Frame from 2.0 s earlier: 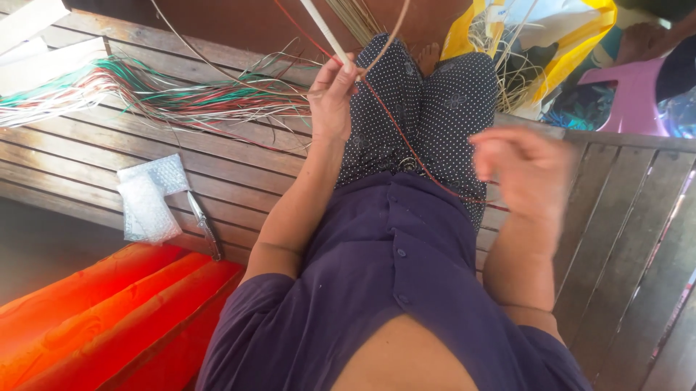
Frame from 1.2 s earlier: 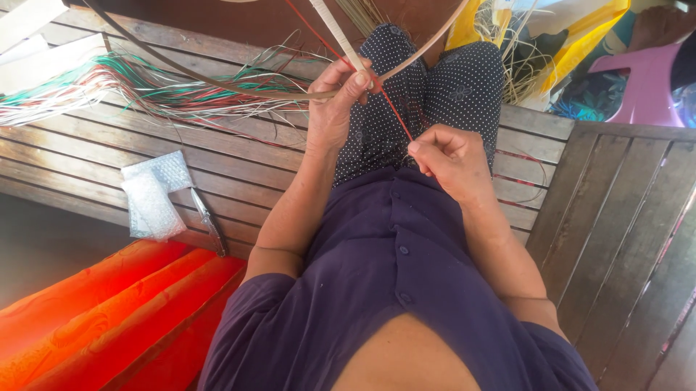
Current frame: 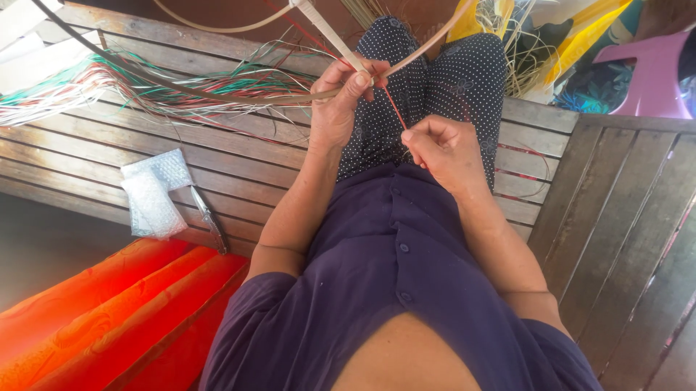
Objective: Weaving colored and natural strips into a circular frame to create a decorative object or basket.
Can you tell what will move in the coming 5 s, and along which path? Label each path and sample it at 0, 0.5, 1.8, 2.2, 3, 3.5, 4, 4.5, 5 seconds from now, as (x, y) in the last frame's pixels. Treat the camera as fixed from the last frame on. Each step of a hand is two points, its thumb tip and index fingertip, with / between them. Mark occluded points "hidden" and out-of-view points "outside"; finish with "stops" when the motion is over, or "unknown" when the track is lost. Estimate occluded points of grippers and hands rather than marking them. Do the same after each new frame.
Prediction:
bamboo hoop frame with center stick: (320, 22) (345, 24) (354, 25) (360, 22) (406, 32) (414, 39) (432, 43) (457, 42) (421, 34)
thin red weaving strip: (394, 106) (383, 55) (382, 60) (383, 43) (432, 93) (397, 72) (437, 98) (441, 96) (392, 80)
left hand: (367, 73)/(374, 70) (384, 92)/(384, 84) (379, 81)/(378, 71) (385, 74)/(385, 62) (399, 117)/(390, 118) (411, 104)/(407, 104) (415, 127)/(409, 125) (416, 147)/(421, 130) (414, 128)/(412, 128)
right hand: (405, 133)/(409, 150) (393, 108)/(395, 125) (387, 104)/(386, 110) (391, 102)/(385, 101) (507, 22)/(505, 25) (426, 106)/(417, 106) (478, 25)/(473, 43) (482, 11)/(478, 28) (542, 54)/(537, 49)

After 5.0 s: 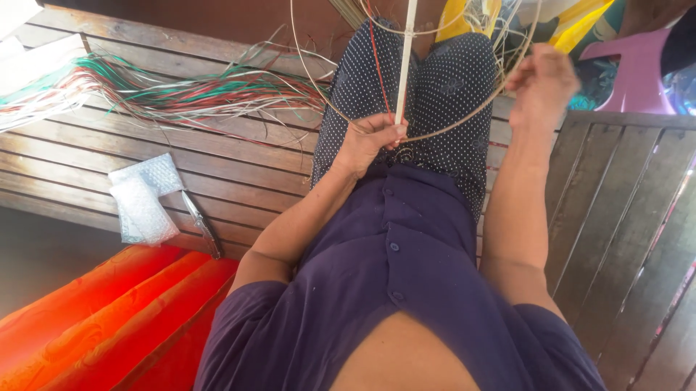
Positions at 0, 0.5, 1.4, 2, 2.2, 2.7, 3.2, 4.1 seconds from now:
bamboo hoop frame with center stick: (409, 35) (420, 37) (433, 34) (427, 23) (440, 25) (416, 76) (414, 78) (416, 26)
thin red weaving strip: (382, 81) (389, 80) (418, 95) (420, 83) (426, 81) (390, 81) (392, 79) (411, 79)
right hand: (529, 53)/(524, 48) (414, 87)/(408, 79) (435, 56)/(444, 48) outside/(495, 23) outside (402, 25)/outside (403, 39)/(385, 31) outside/(432, 11)

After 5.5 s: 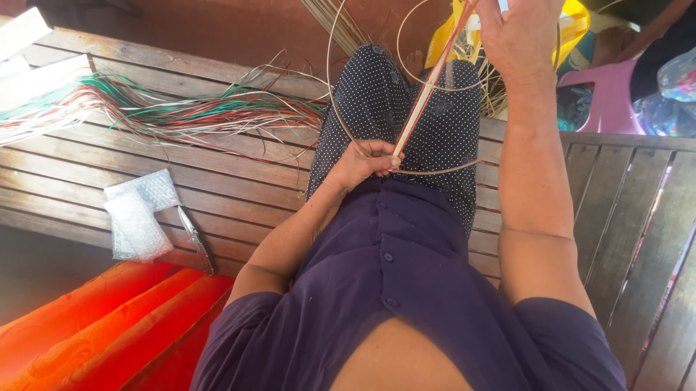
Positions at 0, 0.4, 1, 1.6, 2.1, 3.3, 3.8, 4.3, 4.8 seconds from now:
bamboo hoop frame with center stick: (446, 56) (456, 59) (423, 119) (429, 121) (431, 133) (420, 141) (417, 140) (414, 141) (417, 134)
thin red weaving strip: (426, 98) (432, 97) (424, 130) (431, 117) (435, 124) (427, 122) (424, 120) stops
left hand: (399, 161)/(403, 155) (389, 155)/(385, 135) (440, 87)/(446, 74) (448, 60)/(443, 64) (450, 89)/(440, 88) (439, 91)/(413, 104) (431, 89)/(427, 90) (433, 92)/(426, 100) (431, 86)/(427, 89)

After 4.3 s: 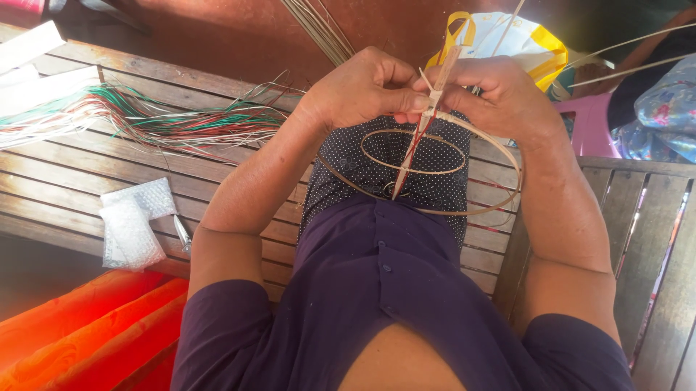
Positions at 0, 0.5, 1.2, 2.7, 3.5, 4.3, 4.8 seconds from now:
bamboo hoop frame with center stick: (413, 150) (415, 145) (415, 137) (413, 134) (413, 141) (419, 146) (417, 155)
left hand: (432, 104)/(425, 113) (430, 101)/(426, 103) (435, 80)/(433, 88) (431, 77)/(430, 84) (427, 79)/(429, 88) (436, 96)/(431, 99) (435, 112)/(429, 121)
right hand: (438, 93)/(421, 92) (446, 93)/(443, 98) (465, 84)/(440, 96) (467, 58)/(465, 74) (417, 92)/(418, 98) (456, 61)/(455, 69) (438, 80)/(431, 88)

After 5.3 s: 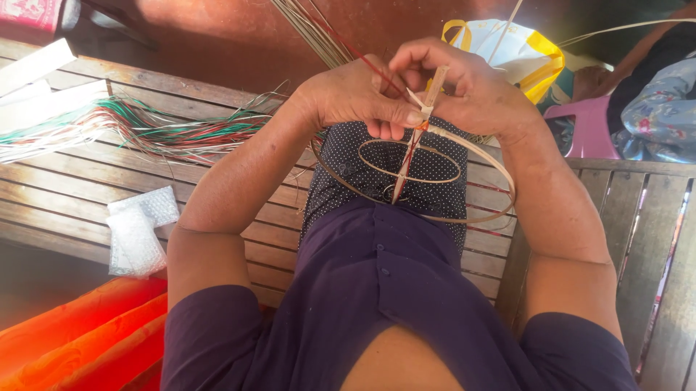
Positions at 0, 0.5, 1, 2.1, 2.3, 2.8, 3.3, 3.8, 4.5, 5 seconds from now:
bamboo hoop frame with center stick: (409, 160) (408, 152) (409, 146) (429, 171) (423, 176) (409, 149) (402, 138) (418, 152) (429, 169) (403, 134)
thin red weaving strip: (416, 138) (415, 132) (415, 129) (432, 90) (426, 95) (413, 128) (406, 119) (422, 143) (449, 150) (404, 112)
left hand: (423, 119)/(412, 127) (421, 109)/(414, 115) (430, 99)/(431, 101) (449, 145)/(452, 146) (433, 153)/(438, 151) (412, 99)/(420, 99) (405, 82)/(413, 87) (432, 109)/(431, 111) (442, 147)/(447, 144) (395, 77)/(393, 78)
right hand: (404, 96)/(394, 89) (427, 92)/(420, 94) (459, 102)/(448, 95) (433, 112)/(446, 123) (428, 101)/(433, 107) (467, 95)/(473, 104) (427, 112)/(438, 93) (458, 103)/(455, 105) (440, 115)/(435, 123) (412, 85)/(415, 75)

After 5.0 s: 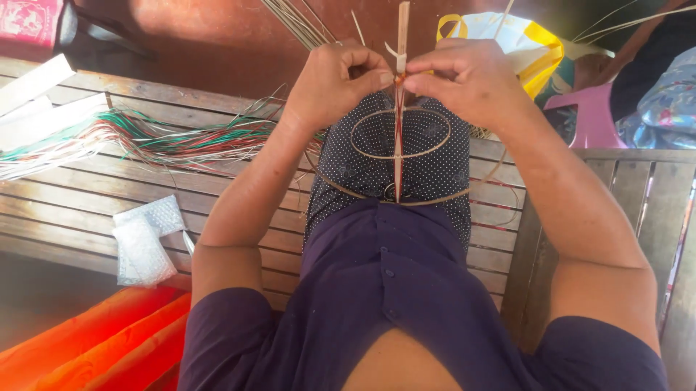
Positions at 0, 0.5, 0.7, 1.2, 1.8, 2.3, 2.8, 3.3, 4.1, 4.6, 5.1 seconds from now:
bamboo hoop frame with center stick: (399, 134) (346, 138) (334, 147) (347, 145) (340, 142) (398, 96) (369, 123) (365, 125) (363, 117) stops
thin red weaving strip: (399, 111) (333, 120) (317, 130) (334, 129) (329, 131) (418, 91) (369, 136) (364, 145) (363, 138) stops
left hand: (388, 77)/(387, 78) (298, 55)/(296, 66) (291, 92)/(297, 88) (316, 100)/(321, 101) (282, 93)/(285, 88) (313, 124)/(311, 125) (357, 176)/(354, 173) (365, 184)/(361, 184) (364, 180)/(364, 175) (362, 178)/(360, 172) (361, 176)/(357, 174)
right hand: (406, 84)/(408, 73) (317, 86)/(327, 95) (301, 108)/(293, 108) (320, 106)/(322, 106) (306, 92)/(313, 106) (323, 121)/(343, 134) (363, 172)/(370, 174) (372, 184)/(359, 182) (366, 174)/(371, 169) (367, 177)/(363, 178) (367, 169)/(363, 171)

